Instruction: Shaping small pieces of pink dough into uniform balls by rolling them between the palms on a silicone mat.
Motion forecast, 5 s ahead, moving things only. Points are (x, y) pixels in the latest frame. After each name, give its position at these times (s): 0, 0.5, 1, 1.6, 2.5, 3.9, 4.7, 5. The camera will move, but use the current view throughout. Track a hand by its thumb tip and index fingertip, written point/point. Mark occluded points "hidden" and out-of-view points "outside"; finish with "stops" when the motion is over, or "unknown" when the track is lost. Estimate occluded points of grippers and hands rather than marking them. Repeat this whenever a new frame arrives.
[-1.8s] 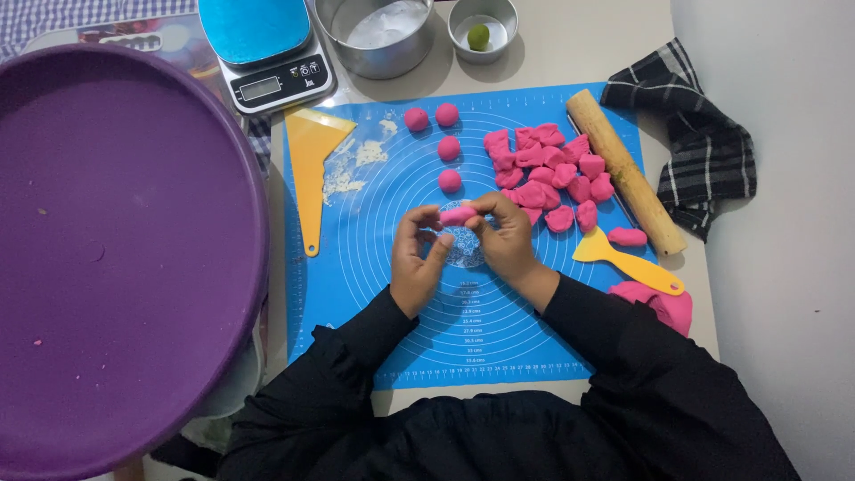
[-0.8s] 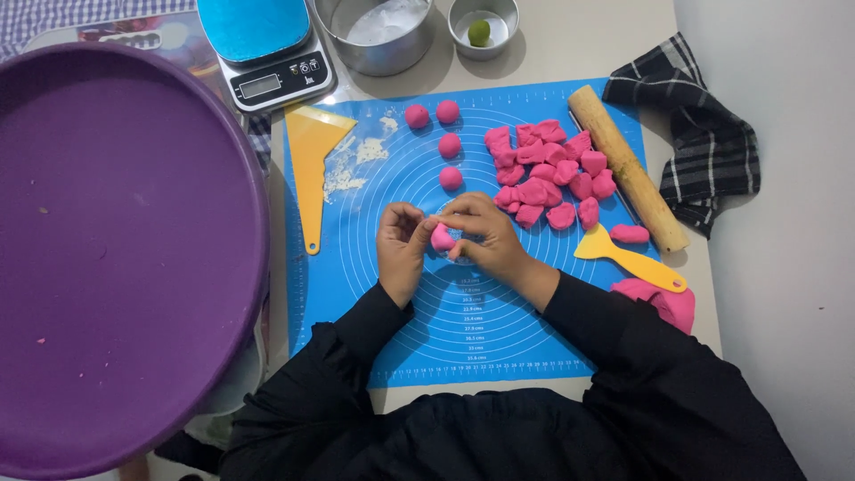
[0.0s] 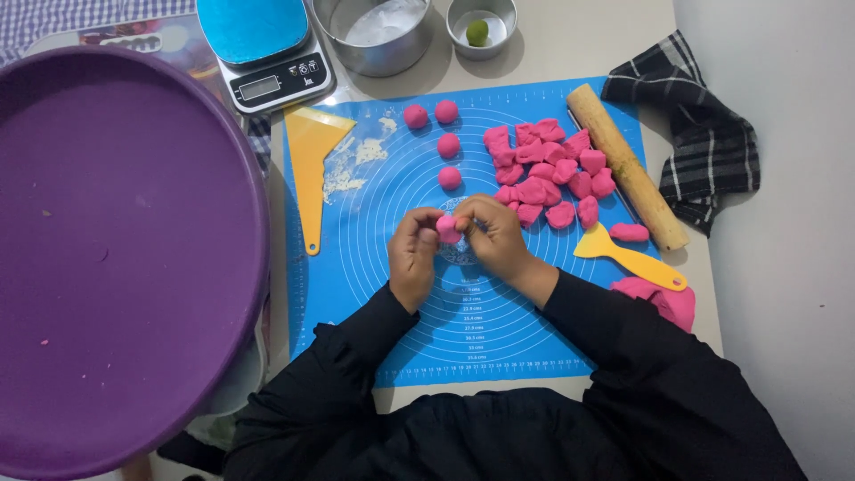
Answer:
small pink dough piece: (449, 228) (444, 221) (444, 220) (445, 235) (447, 242) (438, 231) (425, 231) (435, 237)
left hand: (435, 226)/(440, 213) (436, 216)/(442, 202) (445, 226)/(449, 200) (459, 236)/(464, 243) (448, 237)/(465, 225) (438, 224)/(452, 222) (426, 228)/(426, 210) (435, 239)/(430, 207)
right hand: (452, 221)/(451, 231) (442, 233)/(442, 208) (443, 234)/(454, 224) (436, 255)/(452, 228) (442, 237)/(441, 229) (438, 242)/(424, 211) (431, 251)/(425, 215) (436, 248)/(424, 222)

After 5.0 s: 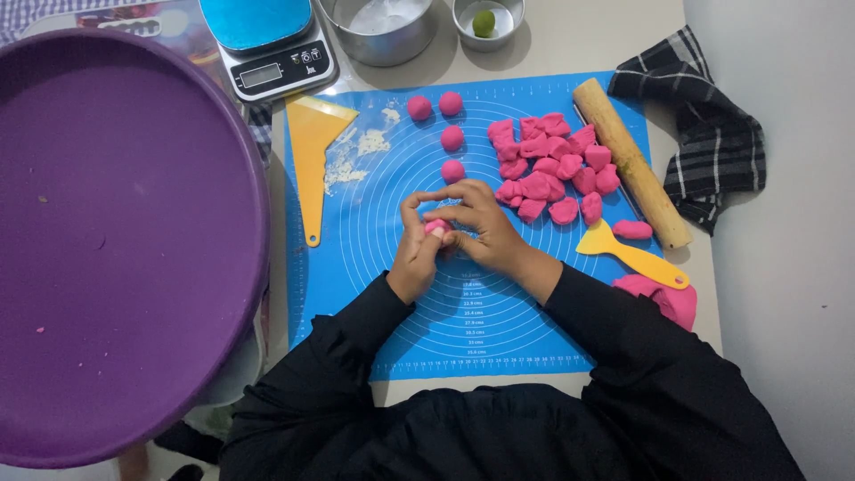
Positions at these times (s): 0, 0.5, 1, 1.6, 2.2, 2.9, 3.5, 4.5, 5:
small pink dough piece: (437, 230) (463, 213) (454, 209) (447, 213) (444, 208) (445, 223) (439, 220) (442, 227) (435, 230)
left hand: (437, 232)/(432, 200) (467, 232)/(452, 194) (450, 218)/(451, 187) (436, 211)/(445, 192) (441, 212)/(444, 185) (435, 212)/(455, 212) (436, 212)/(454, 209) (431, 210)/(455, 219) (429, 215)/(450, 224)
right hand: (438, 241)/(426, 215) (461, 215)/(451, 213) (448, 217)/(442, 195) (446, 228)/(438, 191) (451, 217)/(442, 196) (438, 239)/(453, 216) (434, 243)/(441, 202) (451, 220)/(436, 200) (453, 219)/(438, 199)

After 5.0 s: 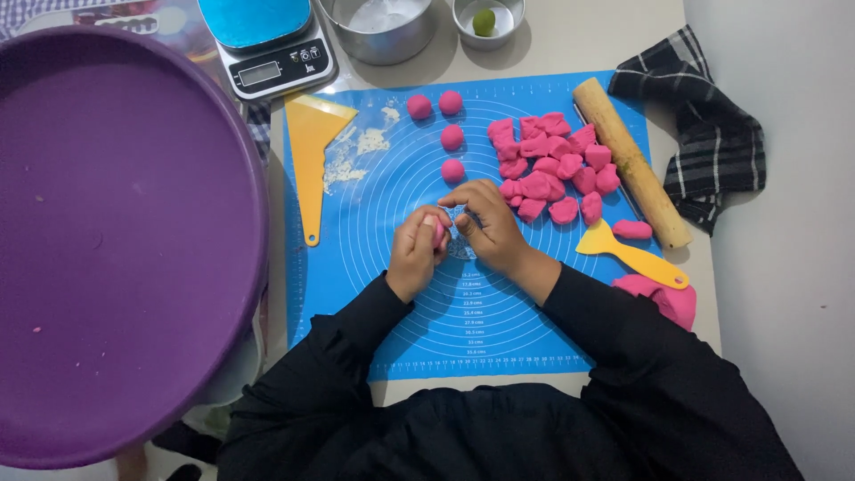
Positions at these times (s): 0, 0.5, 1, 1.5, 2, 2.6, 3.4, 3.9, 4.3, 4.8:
small pink dough piece: (436, 230) (425, 219) (435, 227) (438, 221) (444, 220) (448, 210) (452, 221) (447, 223) (438, 221) (425, 215)
left hand: (429, 215)/(450, 224) (435, 214)/(446, 208) (423, 210)/(452, 212) (444, 210)/(454, 203) (439, 209)/(451, 194) (441, 222)/(428, 181) (455, 223)/(451, 207) (449, 218)/(460, 204) (432, 211)/(447, 208) (439, 213)/(443, 204)
right hand: (453, 219)/(439, 199) (455, 217)/(440, 198) (452, 217)/(441, 197) (430, 240)/(436, 199) (440, 230)/(434, 197) (443, 222)/(447, 199) (448, 223)/(451, 210) (451, 217)/(447, 214) (440, 232)/(433, 203) (435, 236)/(435, 194)

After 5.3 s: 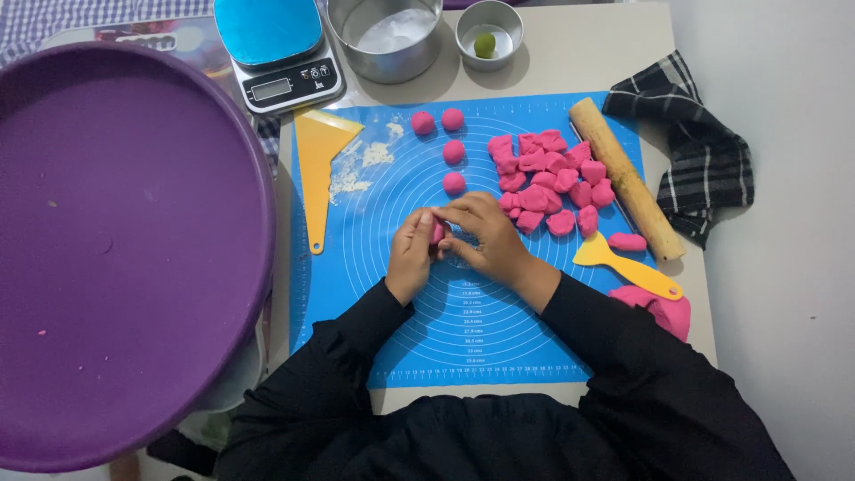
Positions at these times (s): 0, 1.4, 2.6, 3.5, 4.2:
small pink dough piece: (436, 231) (448, 222) (441, 232) (447, 220) (450, 217)
left hand: (427, 212)/(450, 226) (448, 225)/(463, 201) (455, 238)/(429, 185) (457, 230)/(451, 209) (444, 225)/(441, 189)
right hand: (436, 243)/(433, 212) (448, 225)/(451, 227) (443, 238)/(437, 220) (446, 233)/(447, 211) (448, 229)/(449, 198)

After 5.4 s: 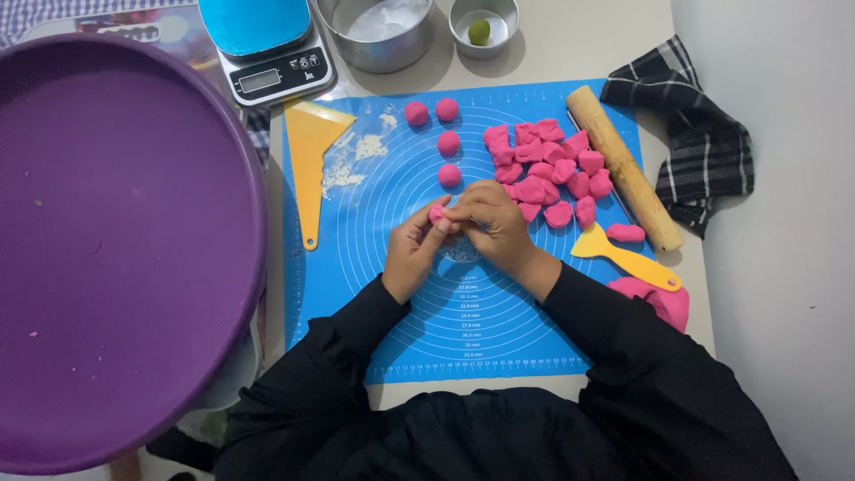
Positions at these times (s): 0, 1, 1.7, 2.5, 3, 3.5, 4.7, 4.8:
small pink dough piece: (440, 215) (443, 223) (452, 226) (442, 228) (445, 234) (409, 220) (424, 223) (424, 220)
left hand: (443, 220)/(449, 196) (439, 228)/(454, 197) (455, 228)/(455, 200) (455, 232)/(460, 217) (441, 225)/(462, 226) (425, 210)/(434, 211) (426, 215)/(442, 216) (439, 222)/(433, 207)
right hand: (443, 221)/(444, 212) (437, 232)/(437, 218) (451, 214)/(449, 214) (437, 233)/(439, 220) (435, 261)/(434, 221) (433, 261)/(431, 209) (438, 243)/(433, 204) (438, 241)/(433, 202)

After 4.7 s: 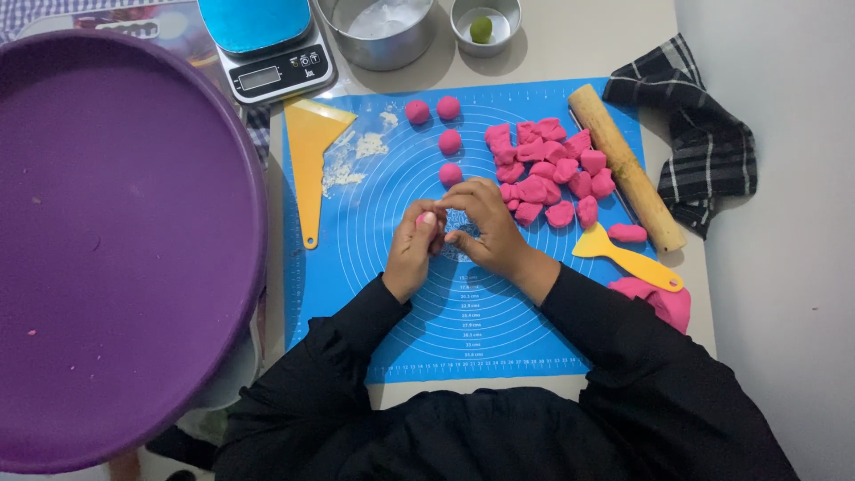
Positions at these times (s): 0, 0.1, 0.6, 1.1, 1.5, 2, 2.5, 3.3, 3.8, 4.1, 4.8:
small pink dough piece: (426, 222) (426, 219) (436, 232) (444, 216) (448, 220) (443, 216) (454, 226) (440, 218) (452, 222) (451, 226) (444, 208)
left hand: (428, 214)/(445, 215) (441, 221)/(436, 206) (427, 212)/(453, 225) (437, 215)/(451, 200) (446, 222)/(460, 207) (447, 225)/(432, 187) (462, 232)/(458, 198) (434, 213)/(447, 202) (455, 230)/(460, 201) (445, 222)/(461, 219) (441, 220)/(436, 181)
right hand: (440, 242)/(435, 203) (440, 240)/(436, 201) (437, 234)/(435, 202) (439, 229)/(438, 199) (437, 230)/(437, 197) (439, 225)/(436, 199) (447, 219)/(443, 221) (434, 233)/(433, 193) (451, 249)/(443, 198) (446, 250)/(441, 200) (445, 215)/(444, 184)

